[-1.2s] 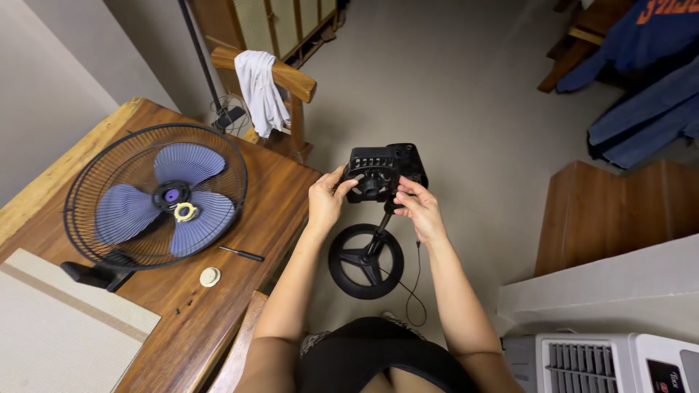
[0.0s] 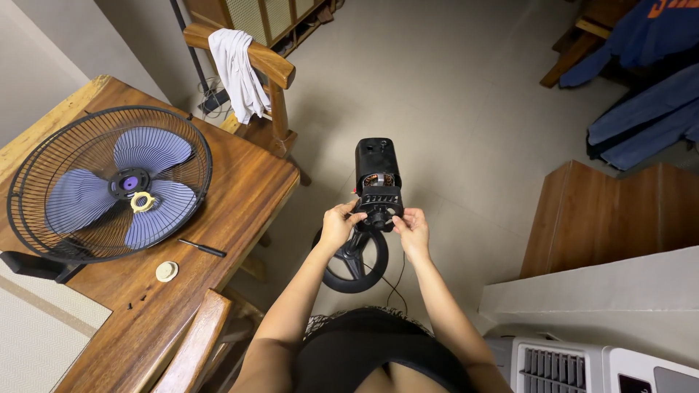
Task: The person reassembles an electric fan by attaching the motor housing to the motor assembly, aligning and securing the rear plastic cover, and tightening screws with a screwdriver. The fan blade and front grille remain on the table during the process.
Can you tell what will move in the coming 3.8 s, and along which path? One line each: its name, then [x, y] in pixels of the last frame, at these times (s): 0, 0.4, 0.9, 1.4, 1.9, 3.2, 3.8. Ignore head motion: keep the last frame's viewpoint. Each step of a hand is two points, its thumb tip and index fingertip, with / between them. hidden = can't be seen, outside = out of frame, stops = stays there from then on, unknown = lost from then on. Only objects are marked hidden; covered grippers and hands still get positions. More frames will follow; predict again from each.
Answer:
black vented plastic motor cover: [379, 210] [380, 205] [383, 194] [380, 188] stops
left hand: [365, 215]/[360, 199] [368, 215]/[362, 196] [369, 202]/[360, 183] [369, 196]/[356, 178] [370, 191]/[359, 173] stops
right hand: [396, 217]/[403, 210] [396, 214]/[403, 208] [398, 201]/[405, 196] [398, 196]/[405, 190] [398, 194]/[405, 181] stops

